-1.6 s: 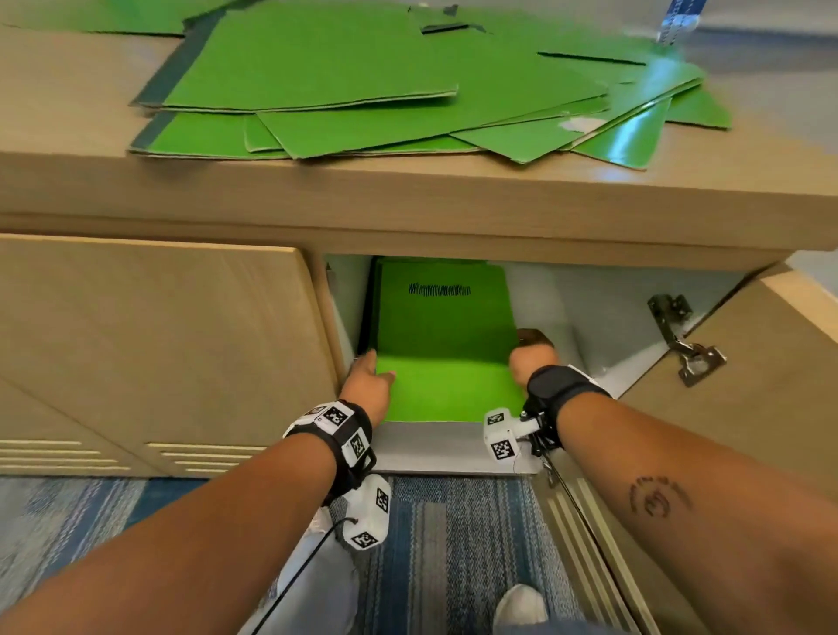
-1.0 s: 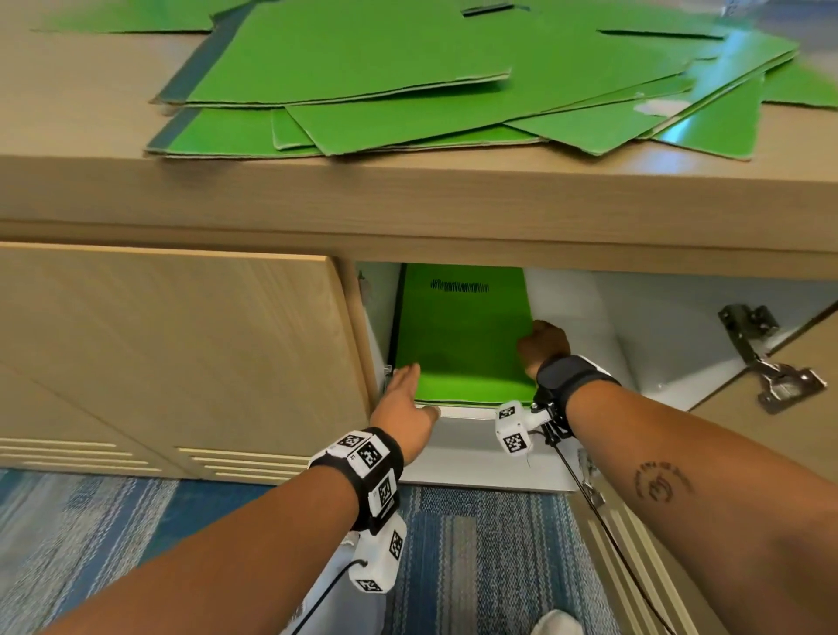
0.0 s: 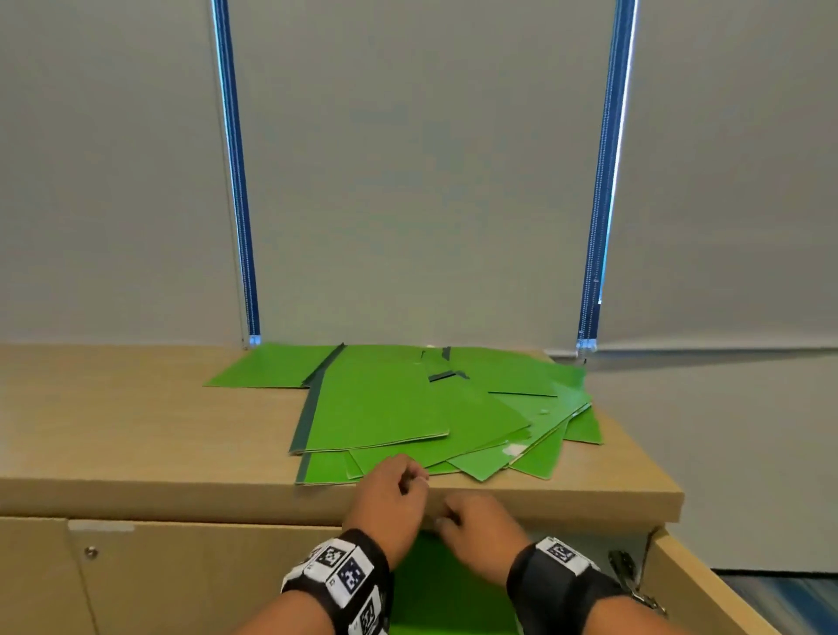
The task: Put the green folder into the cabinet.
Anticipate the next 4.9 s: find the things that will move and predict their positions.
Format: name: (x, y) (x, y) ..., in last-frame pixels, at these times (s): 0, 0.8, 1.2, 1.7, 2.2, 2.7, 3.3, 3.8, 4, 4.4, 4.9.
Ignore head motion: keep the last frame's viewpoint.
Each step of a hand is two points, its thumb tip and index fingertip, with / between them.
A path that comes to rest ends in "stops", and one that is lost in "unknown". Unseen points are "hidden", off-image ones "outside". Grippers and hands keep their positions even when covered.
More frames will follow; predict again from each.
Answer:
plain green folder with dark spine: (474, 419) (474, 413) (479, 423) (514, 388) (520, 364) (490, 375) (451, 450) (439, 627) outside outside (484, 603)
left hand: (422, 477)/(428, 482) (395, 468)/(401, 462) (449, 493)/(444, 466) (387, 472)/(362, 454) (388, 418)/(361, 406) (388, 416)/(382, 404) (343, 479)/(357, 473) outside outside outside outside/(407, 616)
right hand: (440, 518)/(444, 533) (463, 449)/(477, 456) (476, 430)/(471, 445) (548, 435)/(548, 409) (563, 422)/(557, 401) (575, 435)/(557, 413) (542, 500)/(527, 460) outside outside outside (535, 626)/(540, 613)

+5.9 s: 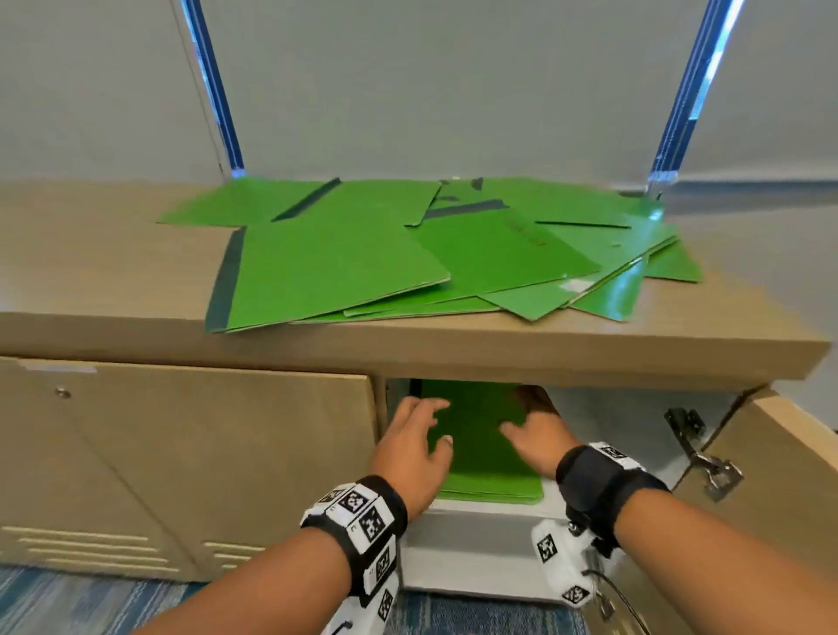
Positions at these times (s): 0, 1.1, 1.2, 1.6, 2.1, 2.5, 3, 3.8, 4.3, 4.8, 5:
plain green folder with dark spine: (327, 268) (381, 299) (399, 309) (463, 343) (491, 436) (501, 514) (512, 465) (469, 431) (469, 449) stops
green folder labelled TASK LIST: (498, 255) (498, 255) (498, 255) (498, 255) (498, 255) (498, 255) (498, 255) (498, 255) (498, 255) (498, 255) (447, 247)
left hand: (448, 437)/(450, 404) (393, 377)/(404, 342) (411, 425)/(426, 381) (343, 337)/(320, 329) (370, 426)/(372, 424) (399, 505)/(401, 499) (443, 489)/(428, 454) (443, 481)/(428, 448) (455, 404)/(467, 394) (421, 316)/(397, 271) (429, 330)/(402, 276)
right hand: (501, 424)/(511, 407) (493, 271)/(519, 280) (515, 298)/(528, 310) (589, 340)/(568, 330) (611, 470)/(586, 463) (606, 543)/(595, 540) (594, 483)/(588, 473) (512, 445)/(530, 428) (482, 420)/(479, 400) (480, 274)/(500, 243) (492, 253)/(505, 262)

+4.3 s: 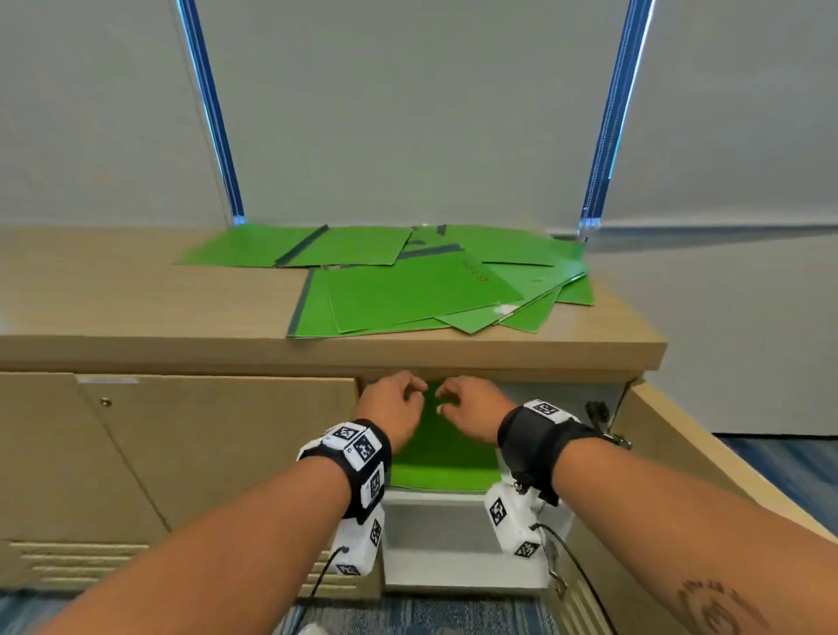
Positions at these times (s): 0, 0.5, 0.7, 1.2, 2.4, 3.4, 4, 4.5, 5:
green folder labelled TASK LIST: (416, 291) (416, 291) (414, 294) (451, 254) (440, 127) (443, 484) (464, 453) (448, 442) (434, 432)
left hand: (419, 395)/(428, 388) (394, 333)/(376, 301) (400, 342)/(380, 305) (443, 238)/(436, 268) (384, 105)/(375, 124) (364, 541)/(363, 538) (421, 512)/(414, 490) (411, 497)/(388, 476) (420, 499)/(388, 479)
right hand: (439, 407)/(439, 395) (435, 302)/(450, 281) (443, 288)/(453, 294) (453, 275)/(468, 299) (501, 152)/(509, 163) (520, 539)/(515, 519) (515, 484)/(518, 469) unknown

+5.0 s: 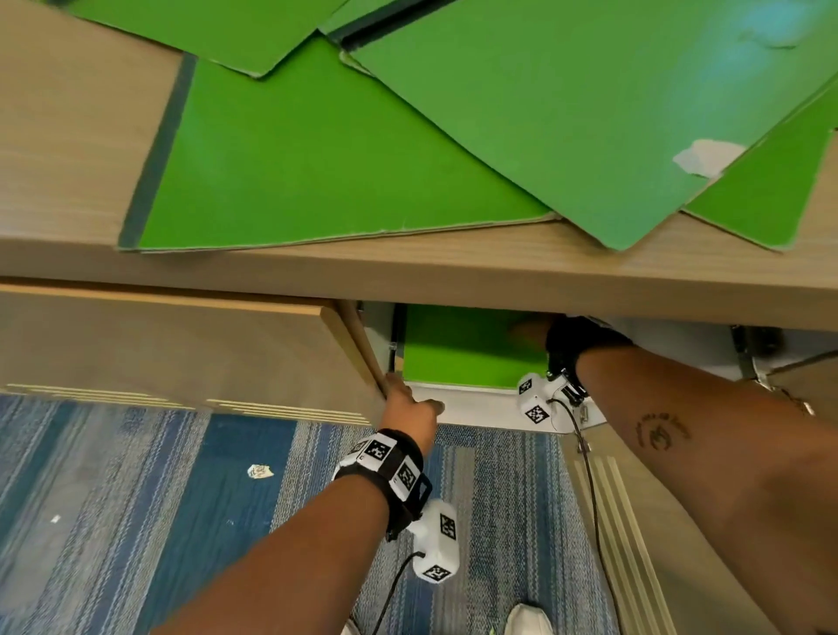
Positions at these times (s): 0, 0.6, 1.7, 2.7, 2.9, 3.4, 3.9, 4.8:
green folder with thin grey spine: outside outside outside outside outside outside outside (224, 473)
pale green folder with torn white patch: (589, 98) (589, 98) (645, 95) (558, 196) (626, 144) stops
left hand: (441, 406)/(400, 367) (463, 412)/(424, 362) (506, 54)/(455, 36) (473, 220)/(411, 102) (474, 203)/(410, 88) unknown
right hand: (494, 324)/(511, 311) (499, 329)/(524, 320) (673, 317)/(627, 252) outside outside unknown

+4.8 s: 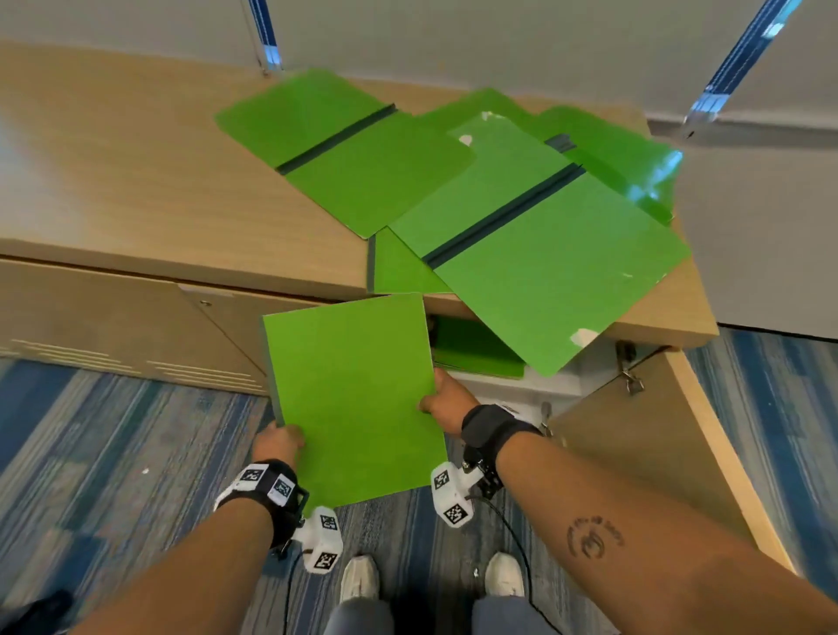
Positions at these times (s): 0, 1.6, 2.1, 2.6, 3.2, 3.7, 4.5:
green folder with thin grey spine: (354, 397) hidden (486, 347) stops
pale green folder with torn white patch: (550, 262) (550, 262) (550, 262) (550, 262) (576, 235) (620, 129) (531, 172)
left hand: (297, 443)/(292, 438) (452, 384)/(436, 366) (447, 384)/(432, 363) (470, 354)/(461, 331) (464, 255)/(453, 263) (523, 63)/(464, 85) (441, 165)/(436, 158)

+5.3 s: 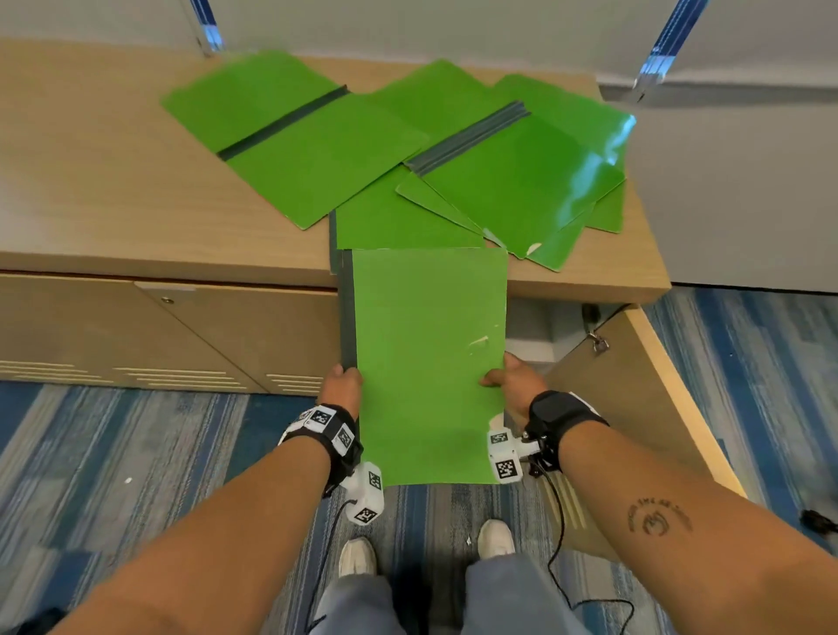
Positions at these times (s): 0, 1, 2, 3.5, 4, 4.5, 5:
pale green folder with torn white patch: (426, 367) (489, 356) (458, 320) (448, 220) stops
green folder with ribbed grey spine: (288, 128) (288, 128) (288, 128) (288, 128) (306, 176) (319, 226) (333, 235)
left hand: (355, 378)/(347, 377) (442, 377)/(435, 361) (430, 339)/(432, 339) (371, 176)/(361, 166) (396, 226)/(356, 199) (420, 254)/(376, 211) (419, 257)/(364, 213)
right hand: (478, 381)/(477, 364) (534, 374)/(533, 363) (494, 317)/(495, 323) (439, 193)/(443, 190) (432, 204)/(448, 210) (426, 202)/(468, 213) (437, 205)/(463, 220)

